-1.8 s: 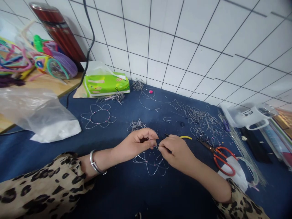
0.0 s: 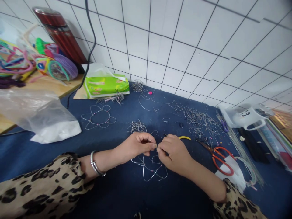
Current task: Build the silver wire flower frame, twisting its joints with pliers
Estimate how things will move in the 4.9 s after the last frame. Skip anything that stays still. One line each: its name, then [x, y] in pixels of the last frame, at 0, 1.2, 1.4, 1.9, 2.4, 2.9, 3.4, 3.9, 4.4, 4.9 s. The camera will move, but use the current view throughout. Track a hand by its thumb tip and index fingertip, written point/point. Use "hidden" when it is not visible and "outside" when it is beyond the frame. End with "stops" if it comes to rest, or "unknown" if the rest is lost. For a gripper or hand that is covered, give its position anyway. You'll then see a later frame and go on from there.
silver wire flower frame: [151, 161] [153, 156] [153, 156] [151, 158] [151, 160] [151, 160] [152, 160] [152, 156] [151, 159] [155, 154]
yellow-handled pliers: [178, 138] [179, 143] [182, 144] [176, 153] [174, 153] [174, 154] [173, 153] [172, 151] [173, 153] [178, 158]
left hand: [157, 145]/[156, 147] [153, 141]/[154, 143] [153, 142]/[154, 143] [154, 142]/[154, 145] [153, 142]/[153, 145] [152, 144]/[153, 148] [154, 144]/[153, 146] [154, 142]/[154, 146] [153, 144]/[155, 147] [150, 148]/[154, 147]
right hand: [160, 148]/[163, 155] [184, 151]/[179, 143] [183, 148]/[182, 140] [175, 156]/[175, 148] [175, 159]/[174, 149] [175, 158]/[175, 150] [173, 154]/[173, 151] [172, 154]/[172, 151] [172, 155]/[172, 151] [179, 161]/[179, 152]

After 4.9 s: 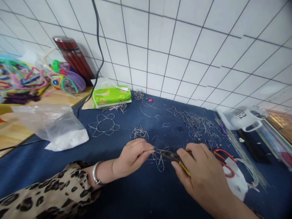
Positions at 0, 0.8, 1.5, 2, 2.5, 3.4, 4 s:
silver wire flower frame: [156, 156] [157, 155] [156, 155] [157, 157] [155, 159] [151, 159] [150, 161]
yellow-handled pliers: [176, 158] [174, 165] [173, 169] [173, 163] [171, 160] [171, 156] [170, 156]
left hand: [152, 151]/[155, 150] [148, 158]/[154, 158] [149, 162]/[156, 166] [148, 156]/[154, 155] [150, 154]/[155, 156] [151, 147]/[152, 150] [151, 147]/[151, 151]
right hand: [178, 161]/[178, 153] [176, 172]/[176, 161] [175, 177]/[176, 165] [174, 168]/[175, 160] [173, 164]/[174, 162] [172, 159]/[172, 157] [171, 159]/[170, 156]

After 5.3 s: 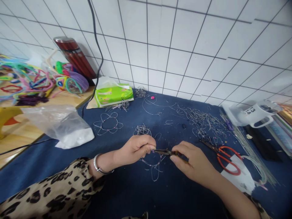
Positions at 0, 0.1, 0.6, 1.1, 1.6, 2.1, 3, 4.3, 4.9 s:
silver wire flower frame: [153, 159] [153, 159] [153, 159] [153, 157] [153, 151] [150, 145] [150, 144] [148, 146] [148, 147]
yellow-handled pliers: [172, 154] [172, 154] [172, 155] [172, 150] [171, 146] [166, 140] [166, 138] [164, 141] [164, 142]
left hand: [153, 147]/[154, 150] [154, 146]/[154, 150] [153, 149]/[154, 152] [155, 144]/[154, 146] [154, 141]/[154, 135] [154, 136]/[151, 133] [151, 130]/[151, 132] [148, 131]/[149, 135] [149, 131]/[149, 136]
right hand: [174, 157]/[172, 154] [174, 157]/[172, 154] [174, 158]/[172, 156] [175, 154]/[173, 152] [173, 149]/[171, 148] [168, 142]/[167, 142] [167, 140]/[167, 142] [166, 145]/[166, 142] [166, 146]/[165, 142]

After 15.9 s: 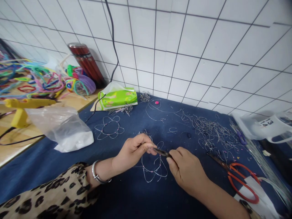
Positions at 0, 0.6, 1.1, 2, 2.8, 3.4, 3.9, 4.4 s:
silver wire flower frame: [153, 162] [152, 164] [150, 165] stops
left hand: [152, 145]/[154, 146] [152, 146]/[154, 148] [152, 147]/[155, 148] [152, 148]/[153, 153] [152, 146]/[152, 151] [152, 147]/[152, 152] [153, 151]/[154, 153] [154, 147]/[152, 151]
right hand: [171, 158]/[170, 158] [170, 160]/[170, 162] [169, 160]/[169, 164] [169, 160]/[168, 164] [169, 157]/[167, 163] [168, 161]/[168, 165] [167, 162]/[168, 164] [169, 160]/[170, 161]

